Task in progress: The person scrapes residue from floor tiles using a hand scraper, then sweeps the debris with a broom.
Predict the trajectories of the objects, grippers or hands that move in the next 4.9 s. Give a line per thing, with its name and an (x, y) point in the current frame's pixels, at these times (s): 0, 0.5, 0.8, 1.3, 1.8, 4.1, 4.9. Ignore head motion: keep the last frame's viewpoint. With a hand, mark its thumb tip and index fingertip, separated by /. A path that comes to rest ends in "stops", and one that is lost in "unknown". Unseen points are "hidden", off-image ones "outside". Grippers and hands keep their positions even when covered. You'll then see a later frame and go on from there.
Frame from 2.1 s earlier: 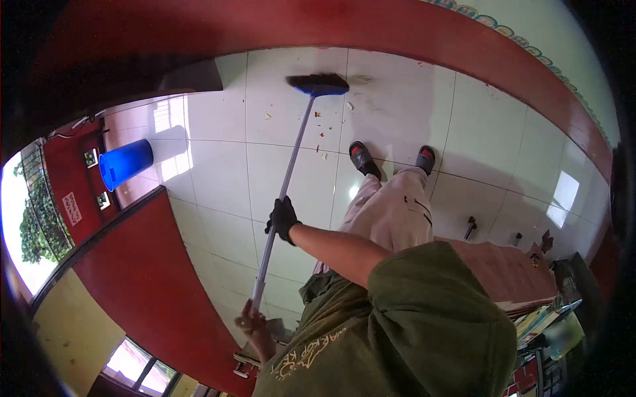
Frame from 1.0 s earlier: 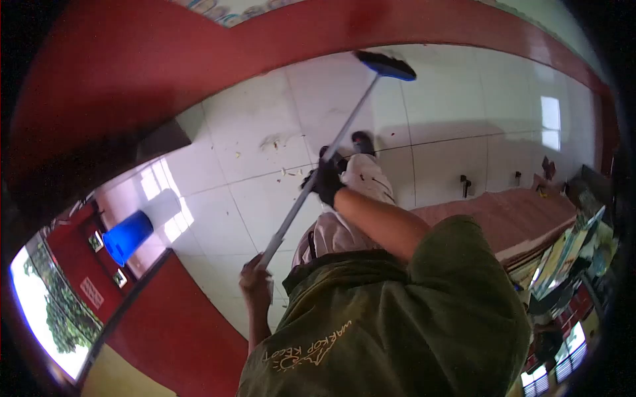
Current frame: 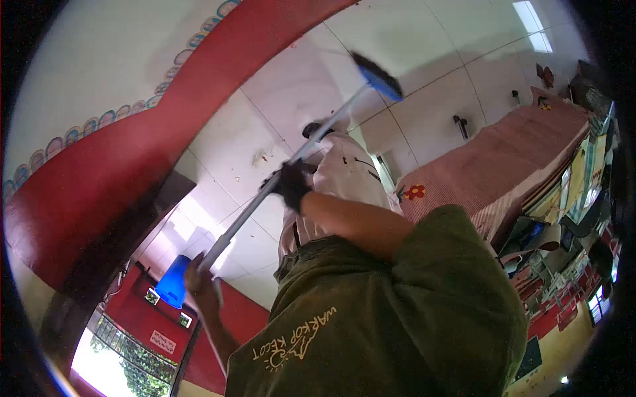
blue broom with grey handle: (308, 147) (348, 190) (289, 198) (318, 203) (236, 240) (293, 190) (501, 83)
metal scraper with wooden handle: (215, 288) (300, 214) (211, 269) (256, 272) (220, 354) hidden hidden
left hand: (205, 268)/(202, 257) (303, 214)/(304, 205) (217, 264)/(216, 257) (259, 268)/(257, 264) (208, 340)/(203, 334) (217, 311)/(209, 299) (283, 208)/(283, 213)
right hand: (285, 160)/(281, 164) (344, 181)/(353, 180) (268, 186)/(269, 183) (300, 200)/(301, 189) (222, 250)/(226, 243) (274, 221)/(273, 210) (508, 92)/(506, 102)

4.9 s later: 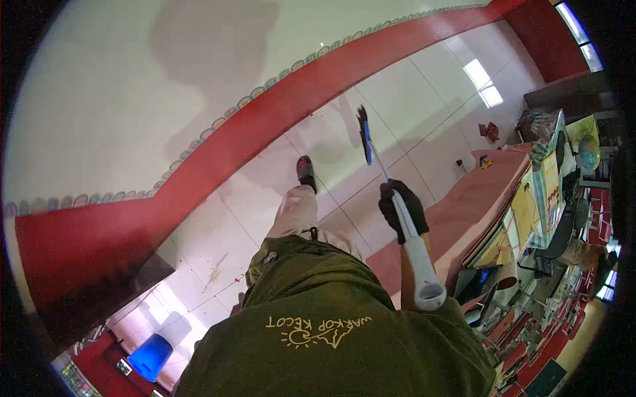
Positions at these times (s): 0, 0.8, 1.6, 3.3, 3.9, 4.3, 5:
blue broom with grey handle: (386, 176) (484, 100) (508, 54) (488, 29) (486, 46) (502, 56) (479, 61)
metal scraper with wooden handle: hidden (280, 143) (361, 96) (483, 111) (489, 86) (471, 109) (472, 156)
left hand: (247, 293)/(248, 298) (288, 145)/(285, 153) (369, 98)/(365, 106) (458, 84)/(454, 89) (449, 44)/(444, 47) (474, 108)/(471, 113) (477, 154)/(474, 159)
right hand: (393, 180)/(392, 188) (486, 125)/(486, 126) (507, 79)/(509, 78) (476, 35)/(478, 37) (480, 60)/(478, 61) (508, 77)/(504, 77) (478, 76)/(473, 77)

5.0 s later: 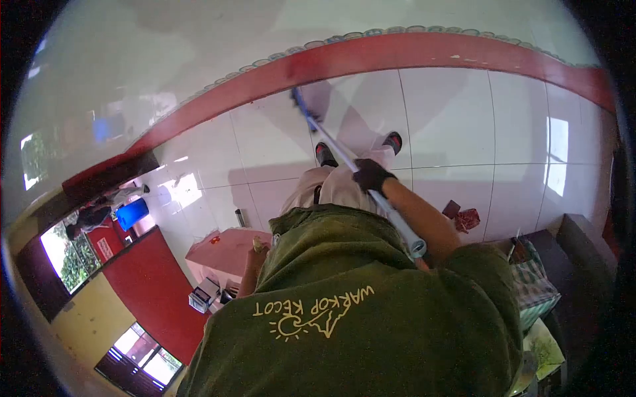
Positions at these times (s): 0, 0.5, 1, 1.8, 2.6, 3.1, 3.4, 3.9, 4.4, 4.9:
blue broom with grey handle: (350, 163) (408, 171) (236, 188) (376, 160) (424, 117) (430, 99) stops
metal scraper with wooden handle: (257, 244) (254, 241) (221, 251) (222, 232) (225, 243) (232, 249) (212, 232) (199, 166) (248, 150) (235, 173)
left hand: (267, 247)/(266, 247) (259, 244)/(259, 242) (224, 252)/(226, 248) (227, 231)/(230, 230) (231, 243)/(234, 241) (239, 246)/(241, 246) (216, 229)/(218, 225) (222, 166)/(224, 147) (205, 177)/(204, 163) (198, 187)/(199, 186)
right hand: (355, 178)/(354, 172) (399, 195)/(405, 182) (233, 200)/(239, 197) (366, 170)/(365, 176) (437, 90)/(437, 80) (434, 85)/(424, 77) (394, 141)/(398, 126) (225, 159)/(226, 162) (248, 170)/(252, 168) (235, 192)/(242, 184)

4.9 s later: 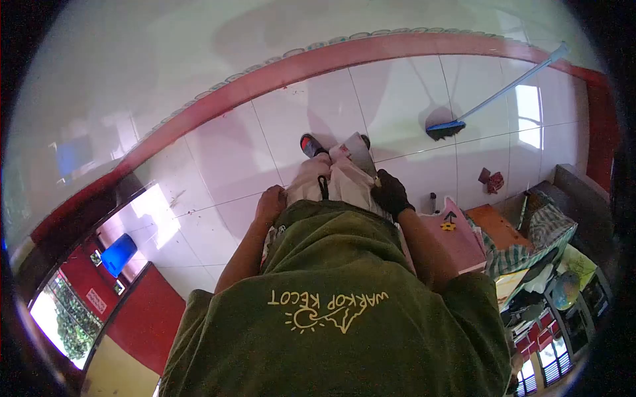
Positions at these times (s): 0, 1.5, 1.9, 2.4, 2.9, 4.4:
metal scraper with wooden handle: (365, 163) (307, 108) (308, 108) (305, 99) (302, 105) (294, 99)
left hand: (287, 195)/(285, 193) (297, 110)/(301, 100) (304, 109)/(306, 101) (303, 101)/(304, 93) (300, 105)/(301, 99) (289, 101)/(291, 97)
right hand: (373, 188)/(378, 175) (304, 113)/(304, 113) (307, 109)/(305, 112) (302, 104)/(302, 107) (301, 110)/(301, 112) (291, 103)/(292, 105)

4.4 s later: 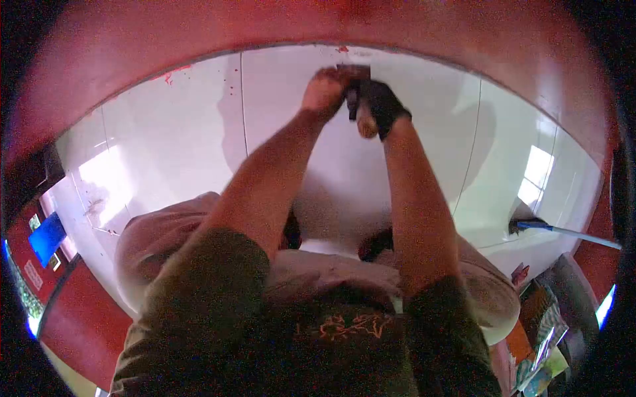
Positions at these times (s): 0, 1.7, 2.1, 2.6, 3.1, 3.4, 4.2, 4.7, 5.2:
metal scraper with wooden handle: (359, 85) (349, 80) (350, 73) (350, 72) (350, 68) (351, 70) (352, 81) (352, 70) (362, 107)
left hand: (344, 87)/(350, 79) (340, 78)/(344, 70) (339, 68)/(344, 60) (339, 71)/(343, 62) (341, 66)/(345, 59) (346, 69)/(344, 61) (342, 76)/(344, 69) (340, 65)/(347, 55) (351, 79)/(346, 72)
right hand: (349, 94)/(346, 99) (336, 76)/(339, 57) (335, 74)/(338, 67) (335, 81)/(338, 70) (338, 66)/(338, 62) (338, 71)/(339, 68) (340, 82)/(342, 85) (340, 75)/(346, 80) (362, 102)/(358, 110)

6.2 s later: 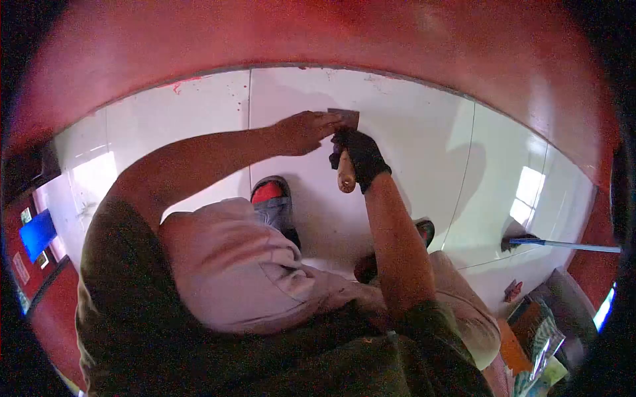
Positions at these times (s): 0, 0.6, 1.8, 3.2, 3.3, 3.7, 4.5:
metal scraper with wooden handle: (345, 131) (354, 119) (328, 97) (335, 95) (335, 87) (338, 98) (369, 116)
left hand: (321, 139)/(340, 124) (340, 118)/(345, 109) (318, 88)/(325, 82) (324, 88)/(330, 86) (325, 87)/(331, 85) (335, 85)/(336, 84) (364, 112)/(357, 113)
right hand: (344, 129)/(336, 137) (347, 116)/(341, 126) (318, 112)/(314, 107) (325, 117)/(332, 116) (322, 106)/(331, 107) (326, 114)/(320, 110) (368, 128)/(364, 132)

